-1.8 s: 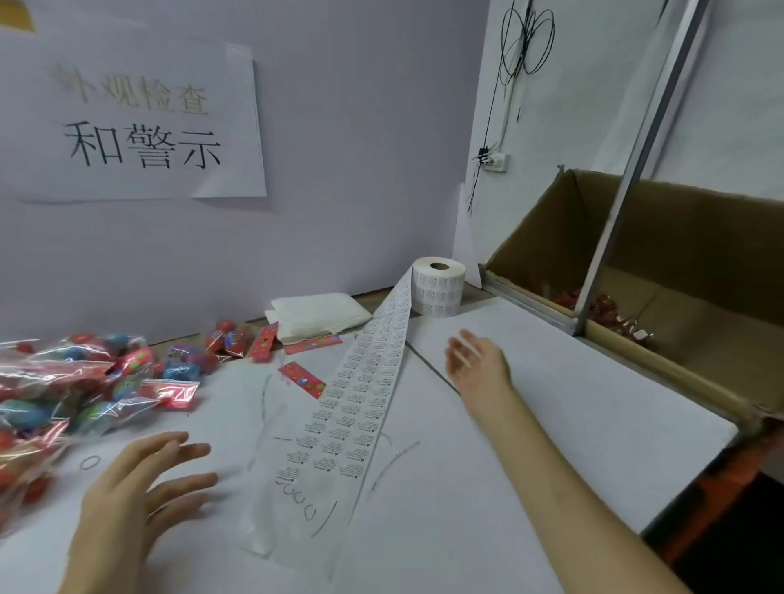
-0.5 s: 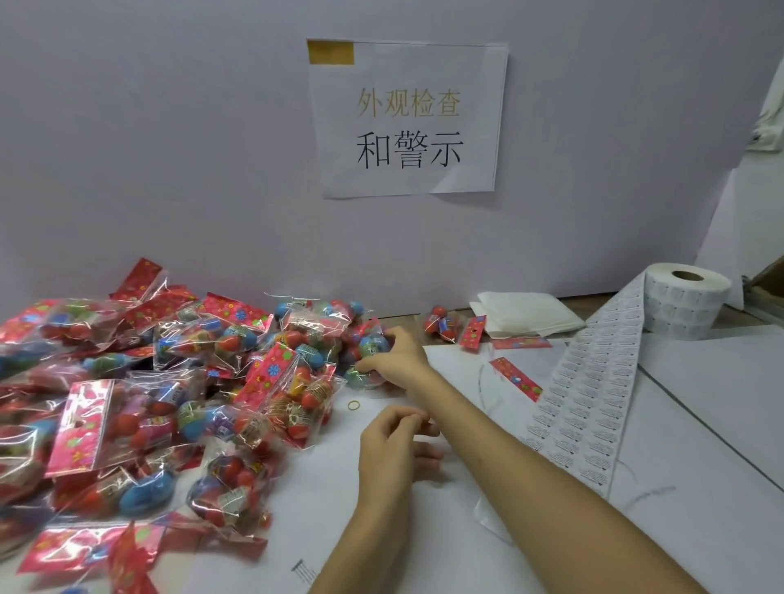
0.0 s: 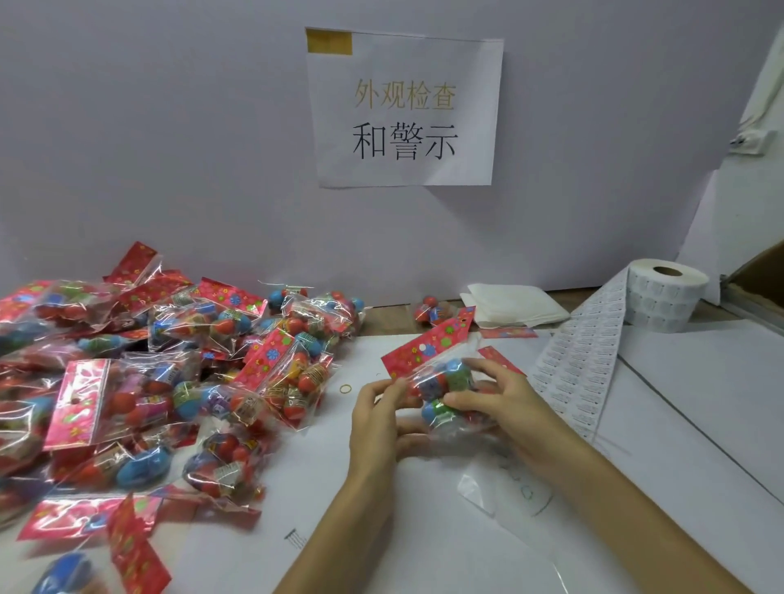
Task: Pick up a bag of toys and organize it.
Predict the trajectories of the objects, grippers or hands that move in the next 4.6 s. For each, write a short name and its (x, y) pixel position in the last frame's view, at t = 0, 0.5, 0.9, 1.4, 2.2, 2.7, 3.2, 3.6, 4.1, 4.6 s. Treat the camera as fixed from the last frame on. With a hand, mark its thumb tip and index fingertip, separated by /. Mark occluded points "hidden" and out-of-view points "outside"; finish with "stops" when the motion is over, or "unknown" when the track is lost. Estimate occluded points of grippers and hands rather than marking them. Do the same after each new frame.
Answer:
clear bag of toy eggs with red header: (441, 382) (435, 379) (454, 388) (485, 390) (475, 410) (471, 429) (462, 415) (455, 414) (455, 410) (456, 394)
left hand: (409, 379)/(411, 382) (415, 386)/(408, 371) (431, 388)/(428, 372) (472, 449)/(472, 393) (457, 389)/(460, 393) (453, 409)/(455, 406) (439, 394)/(439, 393) (432, 390)/(432, 386) (449, 403)/(437, 377) (445, 390)/(424, 368)
right hand: (443, 402)/(450, 363) (460, 378)/(470, 363) (471, 365)/(477, 352) (489, 360)/(489, 360) (474, 380)/(473, 367) (471, 400)/(468, 375) (455, 394)/(456, 378) (452, 394)/(457, 390) (456, 394)/(459, 385) (460, 384)/(472, 377)

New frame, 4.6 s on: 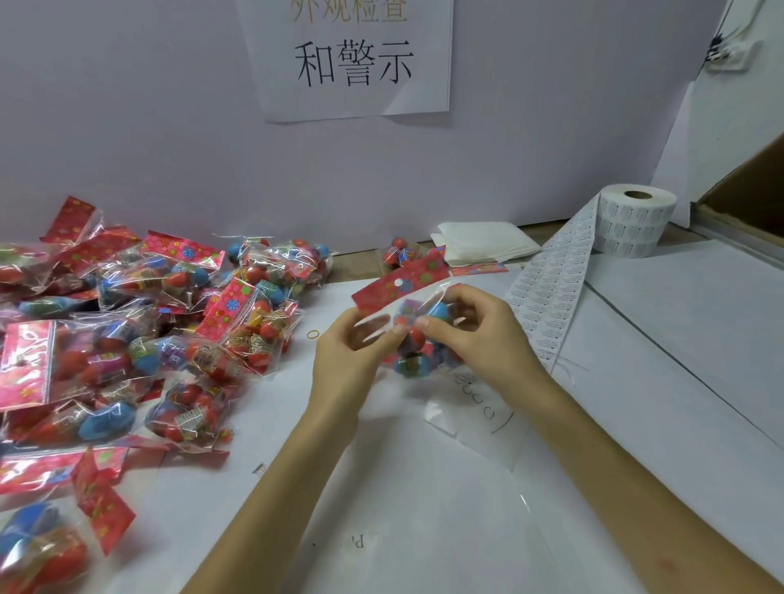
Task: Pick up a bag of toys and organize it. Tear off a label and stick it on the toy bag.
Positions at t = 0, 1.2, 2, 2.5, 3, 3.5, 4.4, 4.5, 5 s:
clear bag of toy eggs with red header: (414, 326) (359, 346) stops
left hand: (403, 323)/(384, 305) (359, 327)/(294, 290) (448, 359)/(453, 367) (433, 367)/(453, 362) (432, 364)/(450, 366) (418, 356)/(437, 360) (445, 393)/(450, 356) stops
right hand: (418, 316)/(431, 309) (455, 396)/(448, 373) (448, 370)/(452, 366) (445, 376)/(437, 348) (440, 370)/(439, 349) (443, 369)/(441, 350) (450, 346)/(450, 346) (445, 359)/(448, 352) (448, 356)/(452, 353)

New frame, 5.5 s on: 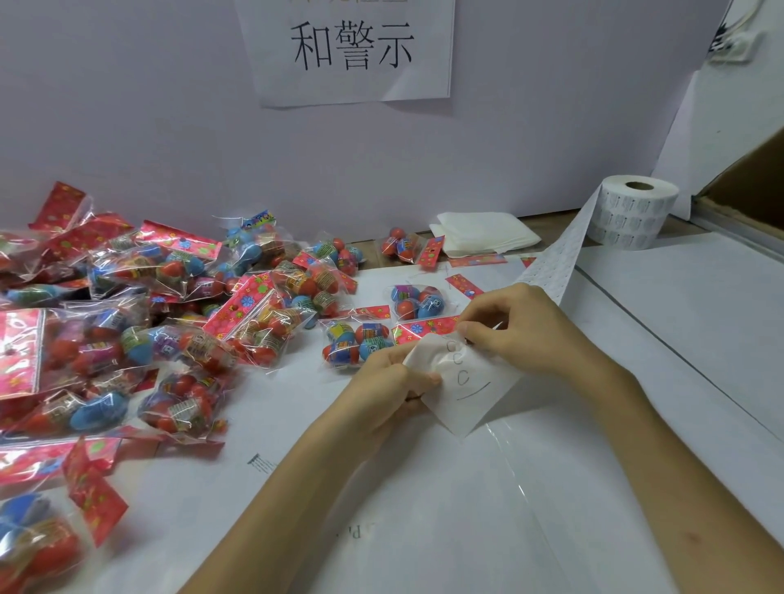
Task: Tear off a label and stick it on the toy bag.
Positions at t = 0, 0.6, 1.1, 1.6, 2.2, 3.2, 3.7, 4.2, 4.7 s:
clear bag of toy eggs with red header: (356, 339) (356, 339) (356, 339) (356, 339) (358, 340) (381, 290) (380, 295) (343, 292) (342, 290)
long white strip of labels: (545, 279) (552, 277) (552, 296) stops
small white printed label: hidden (472, 284) (428, 296) (435, 309) (435, 293) (463, 239) (444, 245) (407, 272) (395, 282)
left hand: (441, 383)/(448, 351) (444, 380)/(452, 302) (414, 303)/(442, 307) (420, 313)/(441, 313) (341, 314)/(317, 329) (375, 309)/(363, 291) (409, 317)/(408, 298) (376, 303)/(369, 291) (376, 296)/(376, 282)
right hand: (458, 326)/(453, 330) (488, 271)/(483, 280) (443, 303)/(437, 303) (442, 302)/(439, 302) (448, 297)/(443, 293) (441, 295)/(463, 240) (426, 307)/(447, 249) (440, 305)/(407, 283) (431, 309)/(398, 290)

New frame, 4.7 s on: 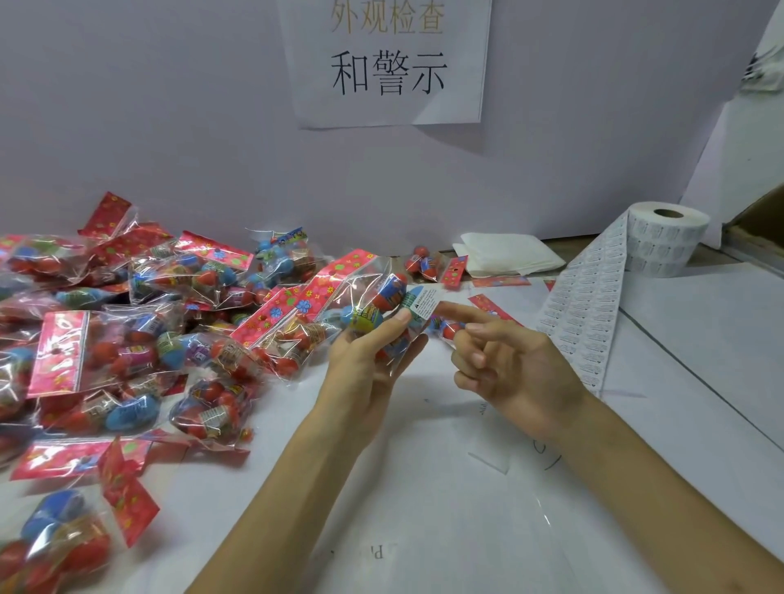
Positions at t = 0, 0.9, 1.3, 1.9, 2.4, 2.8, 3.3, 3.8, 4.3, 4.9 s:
clear bag of toy eggs with red header: (374, 307) (375, 305) (374, 305) (364, 306) (364, 296) (405, 318) stops
small white printed label: (425, 301) (422, 304) (421, 303) (414, 305) (416, 307) (431, 320) (453, 337) (454, 333) (446, 338) (447, 329)
left hand: (406, 314)/(404, 300) (407, 311)/(400, 297) (406, 311)/(400, 297) (403, 311)/(393, 303) (405, 311)/(391, 301) (446, 338)/(438, 323) (443, 337)/(441, 324) (436, 334)/(435, 323) (435, 331)/(433, 320) (432, 329)/(427, 313)
right hand: (460, 330)/(428, 309) (458, 328)/(422, 309) (457, 330)/(421, 310) (455, 331)/(417, 314) (481, 316)/(467, 295) (443, 328)/(445, 313) (464, 318)/(449, 321) (450, 342)/(441, 319) (450, 323)/(438, 316) (469, 310)/(460, 304)

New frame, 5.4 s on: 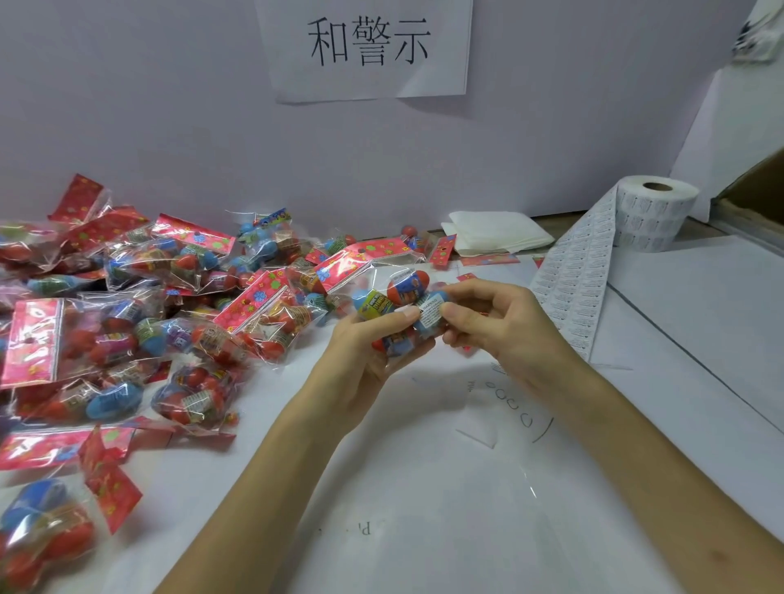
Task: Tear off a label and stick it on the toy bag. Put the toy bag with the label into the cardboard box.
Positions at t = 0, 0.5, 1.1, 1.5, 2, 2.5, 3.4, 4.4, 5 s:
clear bag of toy eggs with red header: (391, 301) (388, 302) (401, 329) (403, 324) (394, 317) (404, 317) (438, 323) outside hidden
small white printed label: (430, 312) (428, 319) (428, 327) (434, 330) (429, 323) (436, 335) (404, 361) hidden hidden
left hand: (425, 310)/(418, 291) (416, 305)/(409, 299) (418, 315)/(415, 310) (423, 314)/(415, 304) (416, 307)/(407, 296) (425, 319)/(409, 303) (420, 308)/(410, 296) (397, 300)/(418, 303) (399, 344)/(408, 338)
right hand: (440, 306)/(434, 298) (432, 303)/(429, 288) (430, 308)/(421, 311) (419, 337)/(421, 299) (428, 320)/(416, 295) (441, 313)/(424, 300) (458, 327)/(460, 299) outside/(768, 179) (451, 301)/(451, 283)

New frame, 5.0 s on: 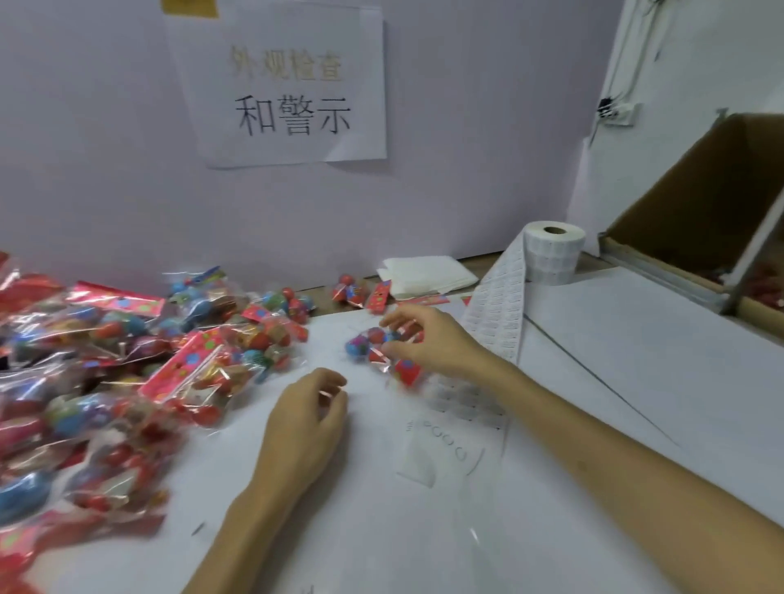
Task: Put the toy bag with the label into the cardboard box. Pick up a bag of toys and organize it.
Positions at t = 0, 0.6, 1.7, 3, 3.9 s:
clear bag of red and blue toy eggs with red header: (383, 352) (370, 335) (354, 366) (352, 357) (351, 351)
left hand: (339, 393)/(347, 386) (316, 365)/(339, 375) (349, 362)/(352, 358) (357, 381)/(349, 364) (363, 359)/(356, 346)
right hand: (386, 346)/(385, 329) (391, 328)/(375, 324) (356, 360)/(357, 366) (348, 370)/(352, 358) (346, 384)/(367, 355)

